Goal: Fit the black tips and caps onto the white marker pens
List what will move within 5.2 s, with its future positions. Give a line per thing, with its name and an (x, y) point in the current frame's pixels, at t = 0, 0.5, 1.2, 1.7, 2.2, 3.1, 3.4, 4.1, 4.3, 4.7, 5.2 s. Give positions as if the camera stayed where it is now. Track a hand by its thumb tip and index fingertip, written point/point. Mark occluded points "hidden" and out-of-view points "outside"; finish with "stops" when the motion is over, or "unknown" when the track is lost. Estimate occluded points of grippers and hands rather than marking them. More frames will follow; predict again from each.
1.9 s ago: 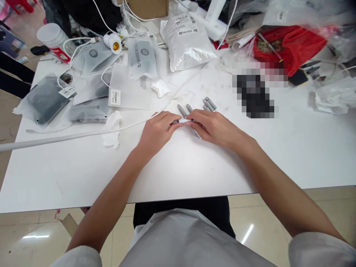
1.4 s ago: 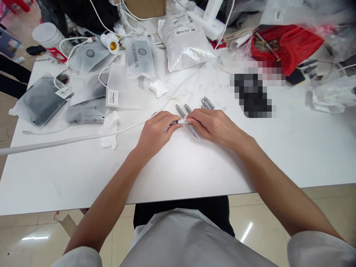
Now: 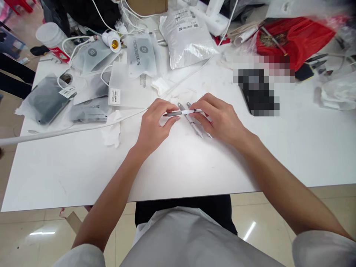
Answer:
white pen with grey grip: (185, 112) (185, 113) (195, 107) (207, 98) (234, 102) (219, 108) (196, 107) (159, 134) stops
white pen barrel: (195, 128) (195, 128) (195, 128) (195, 128) (195, 128) (195, 128) (195, 128) (195, 128) (195, 128) (195, 128) (183, 105)
grey pen grip section: (182, 108) (182, 108) (182, 108) (182, 108) (182, 108) (182, 108) (182, 108) (182, 108) (182, 108) (182, 108) (169, 99)
left hand: (180, 115)/(179, 113) (178, 112)/(179, 114) (174, 104)/(170, 104) (186, 112)/(181, 118) (188, 114)/(187, 123) (202, 133)/(199, 124) (179, 106)/(179, 108) (164, 108)/(154, 120) (165, 112)/(155, 122) (160, 110)/(153, 119) (175, 105)/(172, 99)
right hand: (193, 114)/(189, 112) (193, 114)/(189, 112) (193, 111)/(195, 110) (218, 84)/(211, 93) (261, 67)/(248, 99) (265, 71)/(240, 107) (236, 88)/(204, 109) (183, 122)/(187, 123) (184, 118)/(188, 116) (192, 109)/(194, 113) (178, 101)/(180, 102)

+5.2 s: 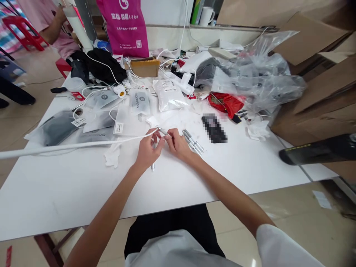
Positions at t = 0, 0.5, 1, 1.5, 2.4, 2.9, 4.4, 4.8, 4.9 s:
white pen barrel: (169, 139) (178, 135) (174, 139) (174, 140) (173, 141) (175, 140) (175, 139) (173, 142) (173, 142)
left hand: (165, 138)/(162, 133) (162, 130)/(161, 131) (161, 132)/(158, 142) (161, 131)/(152, 145) (160, 131)/(157, 146) (164, 133)/(163, 138) (168, 137)/(167, 137) (166, 134)/(161, 140) (166, 134)/(161, 140)
right hand: (166, 135)/(168, 135) (171, 133)/(170, 133) (173, 130)/(173, 139) (172, 132)/(176, 141) (171, 132)/(174, 142) (173, 130)/(176, 140) (168, 138)/(167, 137) (166, 140)/(164, 139) (166, 140)/(165, 139)

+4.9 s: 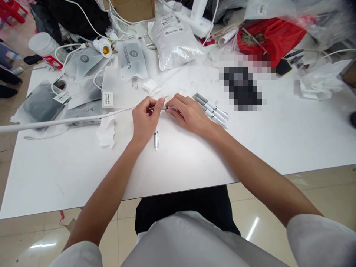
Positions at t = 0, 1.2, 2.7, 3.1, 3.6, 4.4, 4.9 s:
white pen barrel: (176, 108) (179, 106) (189, 101) (186, 104) (186, 106) (188, 108) (188, 109)
grey pen grip section: (159, 108) (156, 103) (152, 97) (158, 99) (161, 113) stops
black pen refill: hidden (168, 104) (174, 91) (172, 99) (174, 105) (177, 104) (178, 105)
left hand: (167, 99)/(162, 110) (166, 100)/(164, 102) (154, 94)/(158, 91) (164, 98)/(163, 97) (168, 101)/(165, 100) (171, 105)/(166, 99) (171, 104)/(167, 101)
right hand: (169, 109)/(167, 109) (170, 107)/(170, 106) (178, 98)/(173, 90) (172, 104)/(171, 101) (167, 111)/(167, 99) (170, 104)/(171, 103) (170, 105)/(171, 103)

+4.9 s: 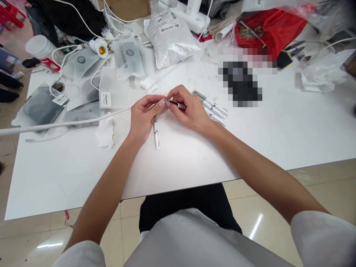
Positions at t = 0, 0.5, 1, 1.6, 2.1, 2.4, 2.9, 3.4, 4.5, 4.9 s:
white pen barrel: (185, 107) (185, 108) (185, 108) (185, 109) (183, 111) (184, 110) (187, 106) (188, 103) (190, 103) (192, 102)
grey pen grip section: (160, 113) (159, 112) (159, 111) (158, 112) (156, 114) (160, 109) (161, 102) (164, 98) (150, 105) (155, 108)
black pen refill: (175, 103) (174, 104) (174, 104) (173, 106) (172, 111) (174, 110) (174, 105) (178, 102) (182, 100) (183, 100)
left hand: (168, 103)/(164, 99) (166, 103)/(164, 97) (166, 103)/(162, 98) (164, 103)/(163, 99) (160, 104)/(162, 100) (161, 99)/(163, 100) (159, 98)/(153, 97) (166, 102)/(164, 98) (158, 97)/(162, 100) (167, 101)/(168, 98)
right hand: (167, 104)/(168, 101) (166, 105)/(165, 101) (167, 105)/(162, 103) (165, 109)/(161, 105) (167, 113)/(158, 108) (169, 111)/(163, 108) (168, 105)/(170, 103) (167, 100)/(168, 93) (179, 101)/(178, 101) (179, 100)/(179, 101)

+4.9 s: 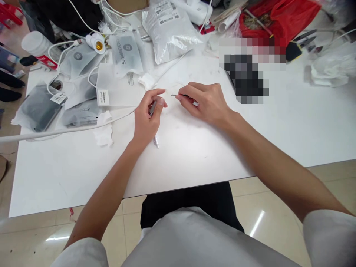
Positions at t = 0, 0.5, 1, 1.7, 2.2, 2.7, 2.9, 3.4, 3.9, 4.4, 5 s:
white pen barrel: (192, 99) (191, 103) (189, 106) (191, 104) (191, 103) (190, 104) (190, 105) (188, 104) (191, 98) (192, 91) (190, 94)
grey pen grip section: (153, 106) (159, 108) (161, 108) (158, 106) (158, 105) (160, 110) (161, 111) (160, 111) (155, 107) (150, 104) hidden
black pen refill: (182, 96) (182, 101) (180, 103) (181, 101) (182, 100) (178, 103) (177, 104) (175, 104) (174, 99) (167, 96) (159, 102)
left hand: (166, 98)/(167, 95) (174, 104)/(174, 101) (174, 104)/(175, 105) (172, 102)/(170, 105) (170, 102)/(170, 104) (173, 107)/(175, 105) (173, 107)/(176, 105) (172, 107)/(175, 105) (166, 102)/(168, 105) (162, 101)/(163, 101) (163, 103)/(170, 99)
right hand: (178, 97)/(179, 98) (178, 101)/(178, 103) (179, 105)/(176, 106) (179, 104)/(178, 105) (181, 102)/(180, 104) (179, 106)/(175, 101) (180, 107)/(176, 105) (178, 106)/(173, 104) (178, 101)/(179, 98) (183, 93)/(182, 92) (183, 100)/(172, 93)

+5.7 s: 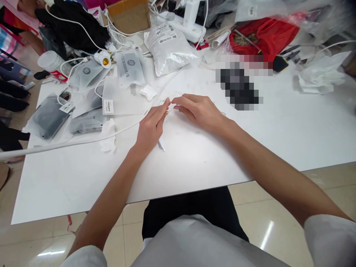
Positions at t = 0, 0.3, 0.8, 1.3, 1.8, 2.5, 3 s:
white pen barrel: (181, 106) (183, 106) (184, 107) (183, 101) (186, 111) (192, 102) (180, 102)
black pen refill: hidden hidden hidden hidden (159, 113) (156, 108) (160, 103)
left hand: (165, 114)/(173, 100) (170, 117)/(179, 103) (171, 120)/(180, 105) (172, 115)/(173, 103) (173, 110)/(173, 104) (165, 103)/(168, 102) (164, 103)/(166, 96)
right hand: (178, 107)/(172, 105) (175, 109)/(175, 105) (175, 110)/(177, 109) (176, 107)/(176, 104) (174, 118)/(169, 107) (181, 104)/(173, 100) (178, 106)/(169, 98)

